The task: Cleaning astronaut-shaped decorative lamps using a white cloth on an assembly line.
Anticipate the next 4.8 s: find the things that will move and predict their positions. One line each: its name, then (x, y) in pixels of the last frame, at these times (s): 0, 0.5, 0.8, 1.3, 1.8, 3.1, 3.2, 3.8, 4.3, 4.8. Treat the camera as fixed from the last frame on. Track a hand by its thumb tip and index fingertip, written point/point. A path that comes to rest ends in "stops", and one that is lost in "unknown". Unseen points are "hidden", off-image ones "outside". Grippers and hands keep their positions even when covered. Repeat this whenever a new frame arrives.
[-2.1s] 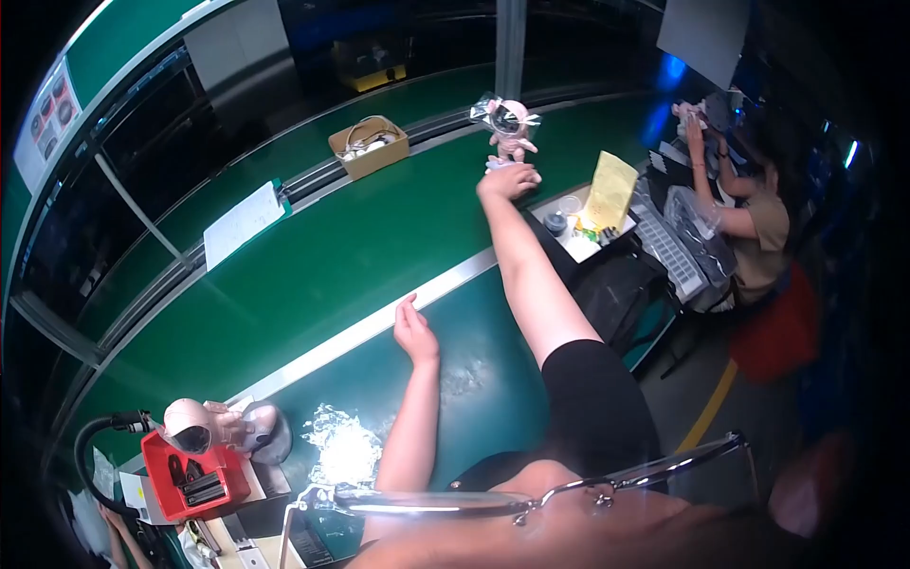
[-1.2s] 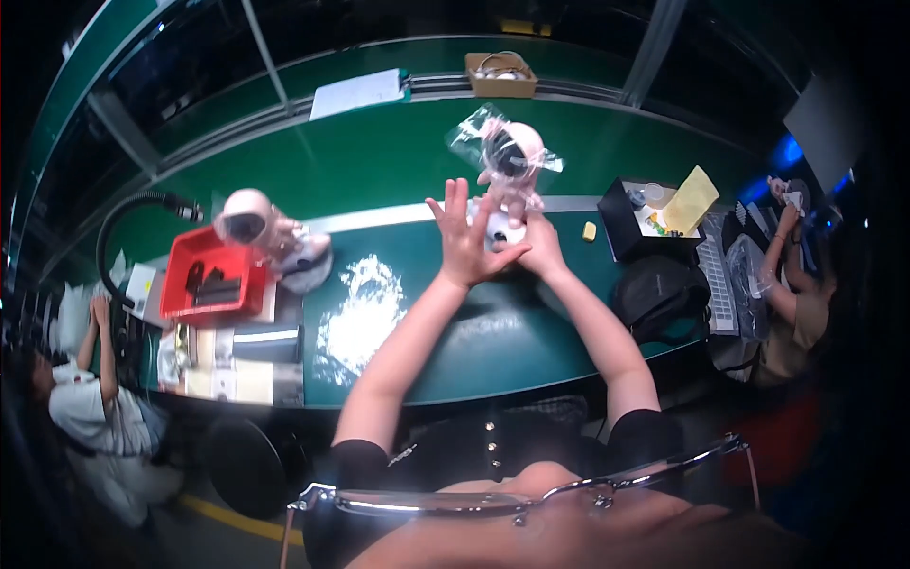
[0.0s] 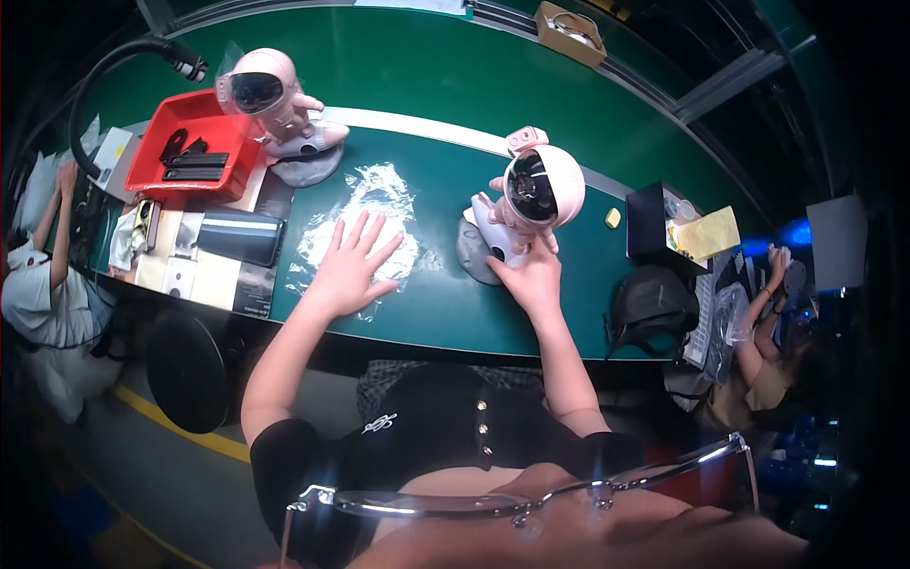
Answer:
pink astronaut lamp on rocket base: (523, 213) (512, 215) (536, 210) (530, 207) (511, 210) (499, 211) (500, 213) (507, 212) (511, 211) (494, 210)
white cleaning cloth: hidden hidden hidden hidden hidden (673, 232) (674, 232) (686, 234) (686, 236) (645, 220)
left hand: (396, 284)/(402, 236) (479, 279)/(463, 190) (537, 268)/(488, 182) (519, 258)/(481, 188) (506, 261)/(483, 193) (503, 255)/(493, 199) (503, 255)/(493, 199) (508, 257)/(493, 195) (509, 256)/(495, 193) (517, 261)/(507, 201)
right hand: (495, 260)/(519, 234) (494, 262)/(528, 213) (525, 243)/(542, 210) (515, 247)/(532, 218) (510, 258)/(530, 214) (688, 223)/(691, 229) (690, 225)/(693, 231) (719, 229)/(715, 229) (711, 228)/(710, 224) (675, 266)/(677, 267)

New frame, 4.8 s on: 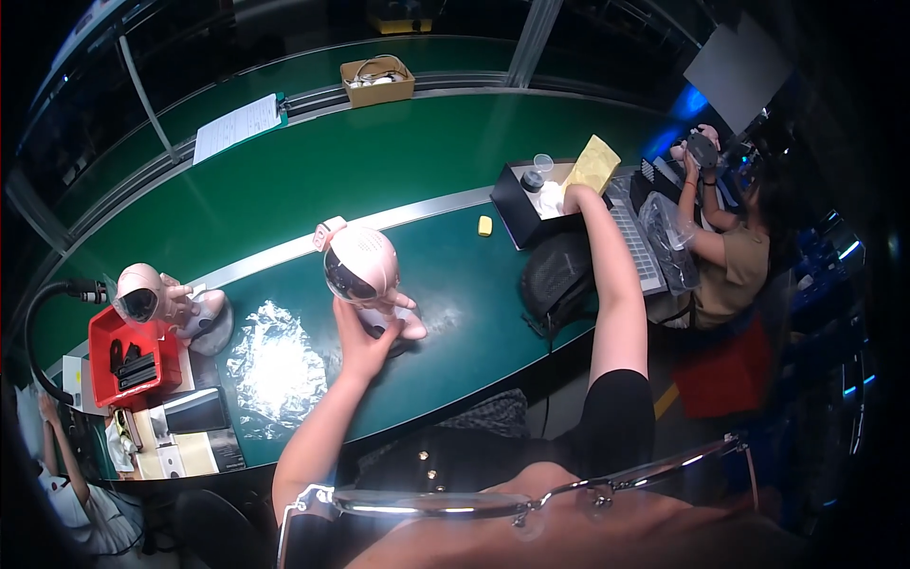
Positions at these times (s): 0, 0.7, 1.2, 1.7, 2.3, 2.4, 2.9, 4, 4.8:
pink astronaut lamp on rocket base: (373, 289) (383, 285) (387, 284) (392, 262) (435, 255) (438, 255) (436, 272) (445, 280) (456, 279)
white cleaning cloth: (552, 199) (564, 201) (593, 185) (478, 239) hidden hidden hidden hidden hidden
left hand: (418, 321)/(380, 275) (411, 320)/(371, 274) (409, 318)/(368, 274) (419, 293)/(355, 244) (456, 283)/(385, 241) (456, 287)/(385, 243) (456, 300)/(375, 257) (456, 304)/(371, 264) (462, 309)/(386, 270)
right hand: (603, 224)/(606, 223) (579, 222)/(586, 212) (619, 159)/(613, 155) (469, 238)/(470, 197) (453, 270)/(451, 228) (453, 273)/(451, 232) (446, 291)/(446, 246) (460, 275)/(459, 247) (476, 298)/(471, 253)

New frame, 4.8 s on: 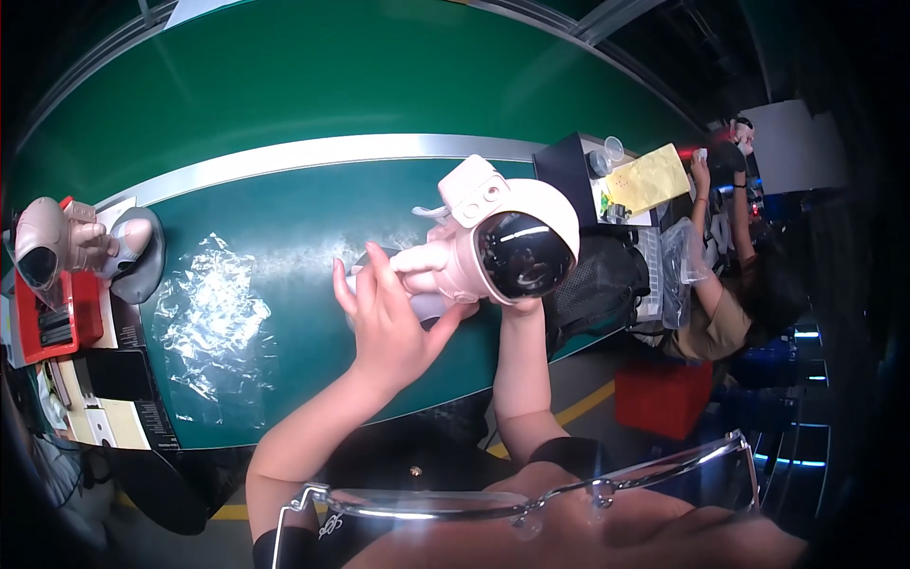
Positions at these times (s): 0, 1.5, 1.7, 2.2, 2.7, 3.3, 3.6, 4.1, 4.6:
pink astronaut lamp on rocket base: (462, 263) (432, 241) (426, 237) (428, 241) (427, 242) (422, 243) (432, 248) (450, 250) (454, 243)
white cleaning cloth: hidden hidden hidden (505, 228) (502, 223) (610, 179) (600, 160) (562, 206) (559, 253)
left hand: (463, 307)/(374, 244) (445, 289)/(353, 229) (441, 286)/(348, 225) (443, 288)/(351, 223) (440, 286)/(350, 220) (441, 284)/(371, 207) (447, 287)/(370, 207) (458, 287)/(379, 206) (460, 290)/(384, 206)
right hand: (478, 289)/(481, 224) (461, 253)/(460, 197) (456, 260)/(466, 192) (515, 210)/(510, 209) (518, 202)/(510, 190) (622, 169)/(621, 154) (605, 163)/(601, 155) (588, 235)/(549, 213) (576, 303)/(539, 282)

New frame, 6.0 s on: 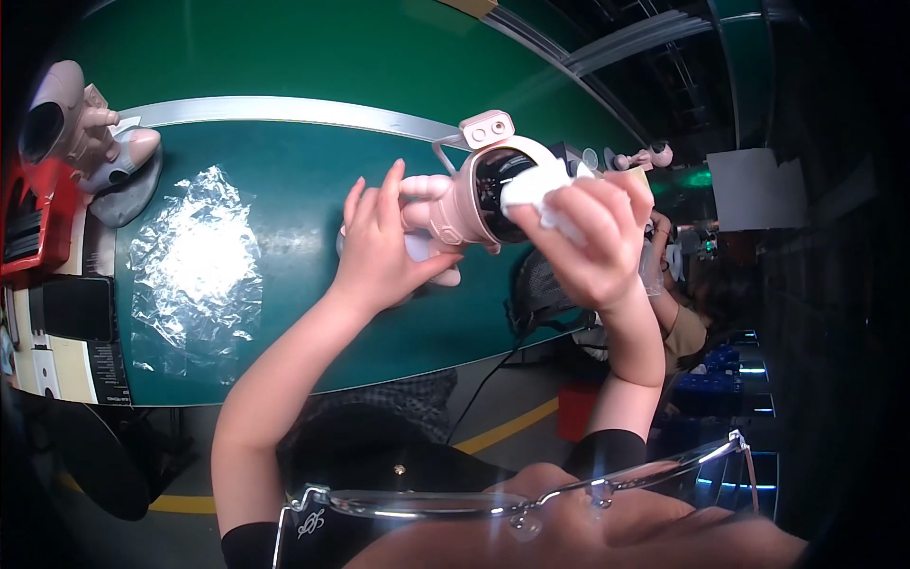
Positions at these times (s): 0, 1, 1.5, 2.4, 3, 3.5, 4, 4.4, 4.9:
pink astronaut lamp on rocket base: (458, 208) (452, 207) (450, 203) (449, 190) (442, 190) (390, 167) (335, 219) (332, 246) (327, 247)
white cleaning cloth: (542, 192) (586, 231) (577, 237) (506, 255) (507, 248) (454, 244) (440, 256) (493, 237) (481, 223)
left hand: (453, 254)/(402, 163) (445, 256)/(391, 164) (450, 248)/(395, 155) (449, 237)/(391, 146) (442, 238)/(388, 145) (384, 220)/(384, 148) (353, 191)/(376, 171) (331, 203)/(372, 208) (333, 204)/(361, 207)
right hand: (542, 230)/(532, 211) (583, 260)/(579, 236) (579, 265)/(566, 239) (505, 273)/(497, 251) (512, 270)/(498, 246) (466, 240)/(458, 216) (433, 256)/(438, 241) (455, 260)/(486, 188) (450, 240)/(463, 188)

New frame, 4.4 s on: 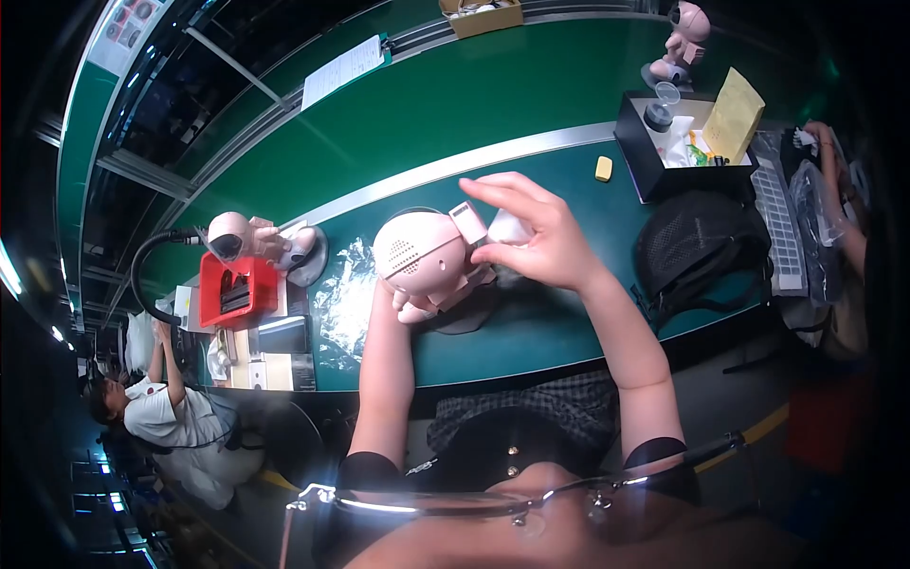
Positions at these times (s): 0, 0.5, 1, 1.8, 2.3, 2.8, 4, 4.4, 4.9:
pink astronaut lamp on rocket base: (431, 270) (435, 272) (432, 260) (401, 231) (394, 228) (443, 252) (466, 272) (457, 259) (447, 263)
white cleaning cloth: (509, 228) (505, 219) (485, 295) (502, 276) (525, 286) hidden hidden (572, 236) (551, 254)
left hand: (419, 242)/(458, 235) (424, 242)/(459, 237) (429, 239)/(463, 224) (397, 260)/(440, 197) (389, 253)/(433, 197) (459, 284)/(485, 231) (489, 298)/(485, 206) (465, 276)/(430, 177) (469, 279)/(426, 195)
right hand: (484, 257)/(470, 193) (482, 242)/(468, 199) (445, 312)/(476, 273) (488, 267)/(491, 255) (526, 255)/(525, 252) (439, 237)/(442, 140) (595, 279)/(600, 152) (641, 255)/(648, 130) (459, 292)/(467, 187)

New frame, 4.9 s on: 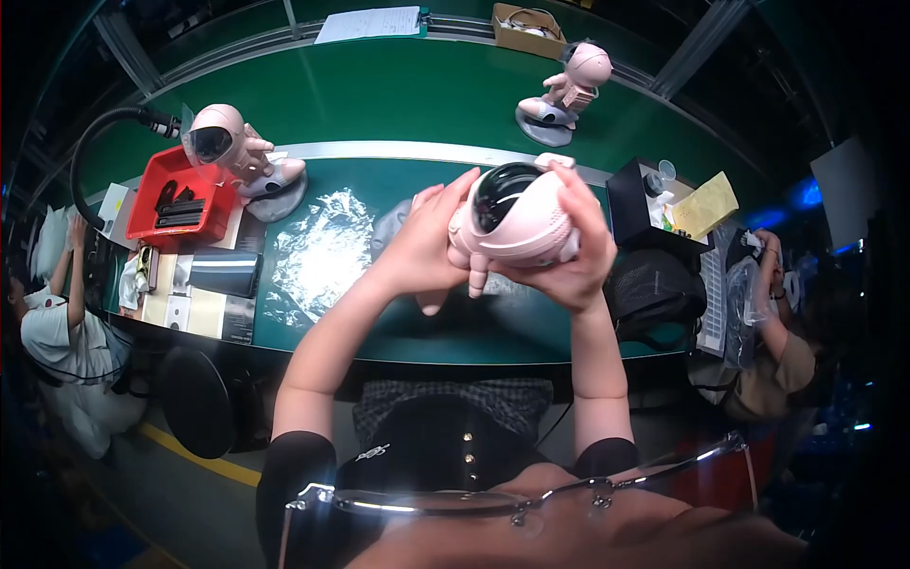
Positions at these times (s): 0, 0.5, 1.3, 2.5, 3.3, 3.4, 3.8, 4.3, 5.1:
pink astronaut lamp on rocket base: (491, 239) (433, 162) (442, 176) (464, 198) (466, 199) (468, 192) (504, 136) (517, 82) (498, 73)
white cleaning cloth: (566, 261) (536, 269) (481, 241) (443, 295) (459, 283) (500, 275) (545, 217) (515, 223) (510, 223)
pink astronaut lamp on rocket base: (567, 94) (567, 94) (567, 94) (567, 94) (567, 94) (567, 94) (567, 94) (567, 94) (450, 76)
left hand: (483, 262)/(481, 171) (420, 186)/(473, 144) (434, 213)/(462, 144) (460, 245)/(465, 185) (467, 243)/(464, 182) (466, 239)/(460, 185) (507, 170)/(507, 137) (522, 107)/(517, 73) (416, 97)/(367, 71)
right hand: (498, 270)/(573, 183) (554, 230)/(544, 211) (493, 252)/(477, 249) (455, 323)/(444, 298) (452, 301)/(444, 275) (482, 284)/(470, 264) (552, 231)/(550, 217) (520, 237)/(517, 223) (521, 231)/(516, 221)

